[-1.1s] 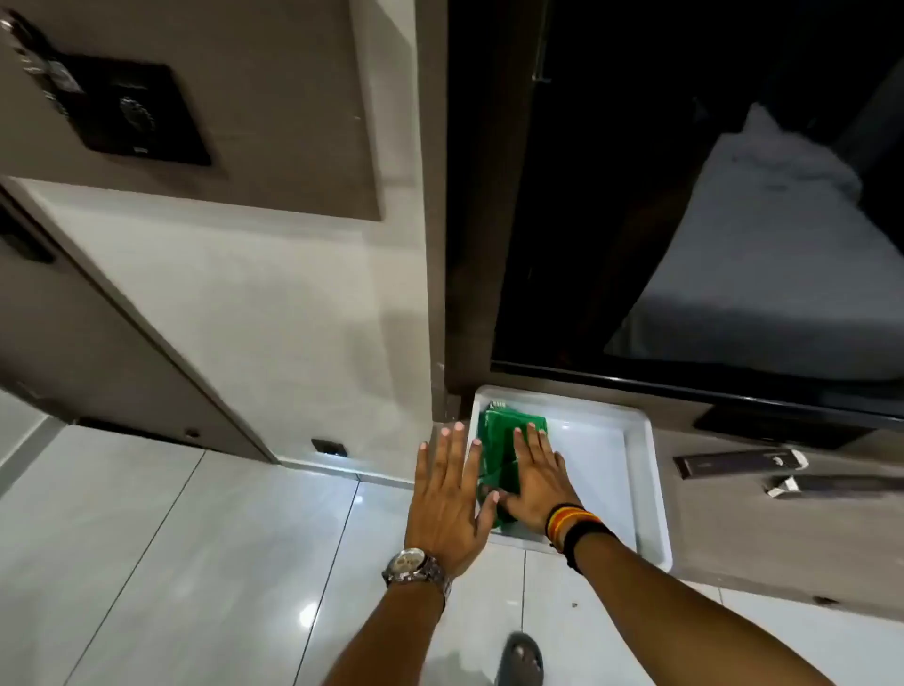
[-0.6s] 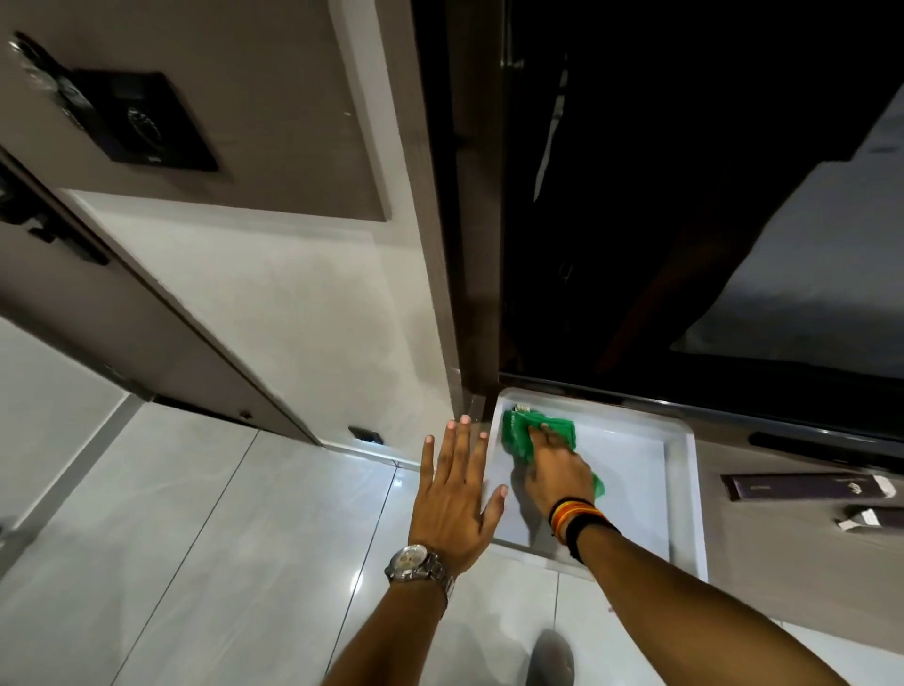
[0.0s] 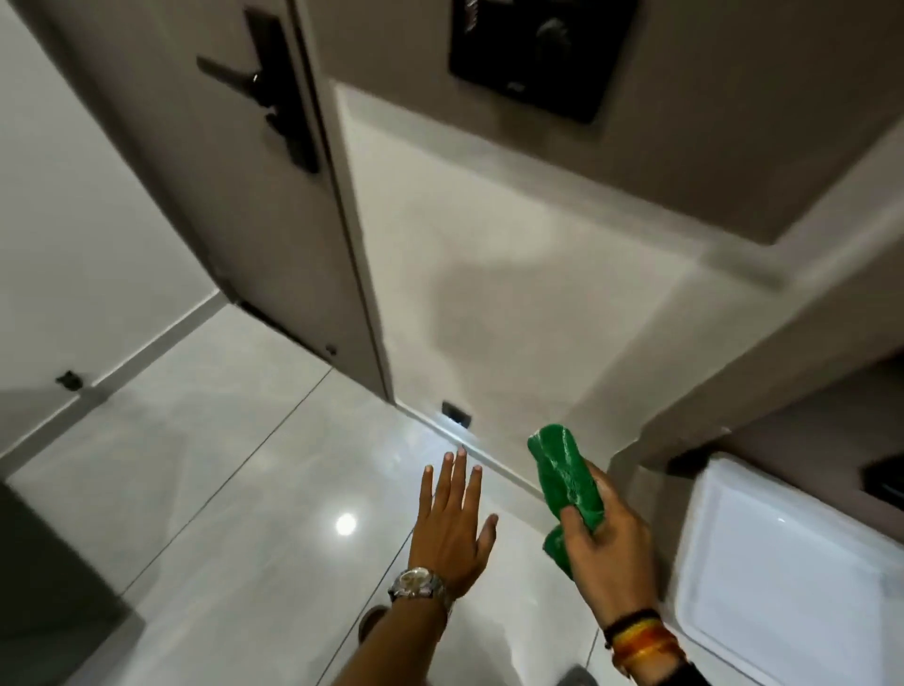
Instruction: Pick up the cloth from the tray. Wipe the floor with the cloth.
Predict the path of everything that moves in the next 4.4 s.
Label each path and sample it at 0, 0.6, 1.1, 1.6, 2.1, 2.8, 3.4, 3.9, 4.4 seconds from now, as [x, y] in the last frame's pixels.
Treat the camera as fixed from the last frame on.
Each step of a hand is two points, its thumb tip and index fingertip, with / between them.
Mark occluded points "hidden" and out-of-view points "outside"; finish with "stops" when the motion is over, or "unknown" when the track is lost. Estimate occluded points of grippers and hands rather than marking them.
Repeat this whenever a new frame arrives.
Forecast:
green cloth: [566, 488] [466, 508] [467, 494] [452, 478] [396, 431] [403, 432] [433, 448] [459, 464] [458, 482]
left hand: [494, 518]/[476, 475] [434, 539]/[422, 511] [419, 509]/[402, 489] [401, 501]/[385, 480] stops
right hand: [566, 514]/[570, 462] [472, 518]/[469, 496] [454, 515]/[457, 489] [450, 497]/[443, 481] [392, 440]/[386, 425] [397, 442]/[396, 425] [430, 457]/[429, 443] [458, 474]/[457, 463] [464, 467]/[461, 472]

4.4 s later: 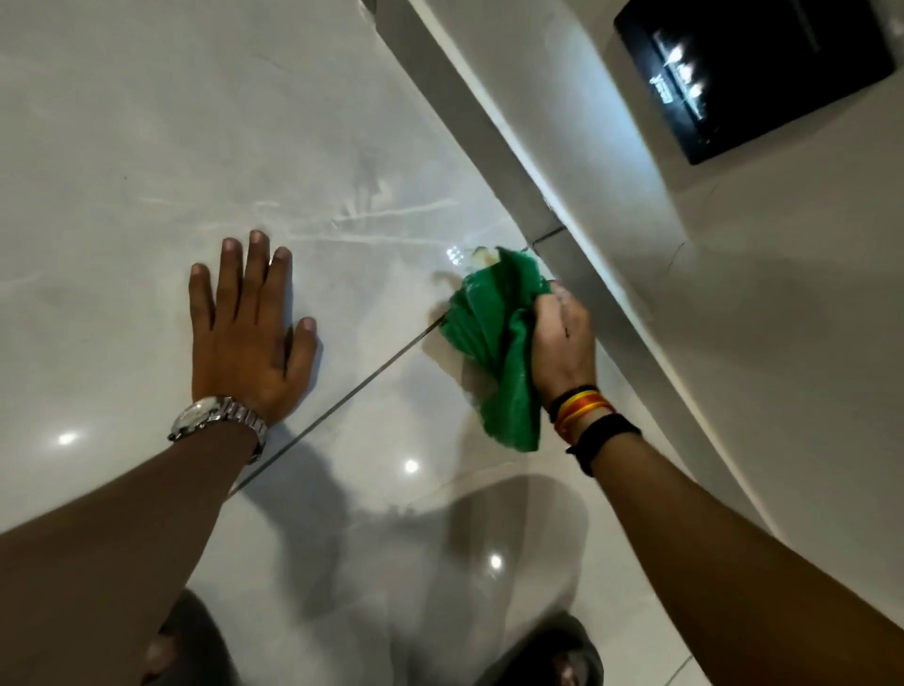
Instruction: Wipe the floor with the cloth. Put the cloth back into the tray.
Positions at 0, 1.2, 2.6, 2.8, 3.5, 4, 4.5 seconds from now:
green cloth: [503, 337] [519, 278] [341, 41] [330, 103] [541, 317] [552, 478] hidden
left hand: [302, 322]/[272, 247] [303, 322]/[273, 247] [308, 319]/[281, 246] [306, 319]/[280, 250] [304, 318]/[283, 250] [317, 481]/[290, 390] unknown
right hand: [541, 299]/[526, 311] [502, 318]/[502, 266] [316, 61]/outside [349, 139]/[308, 78] [530, 353]/[540, 310] [573, 474]/[569, 416] unknown

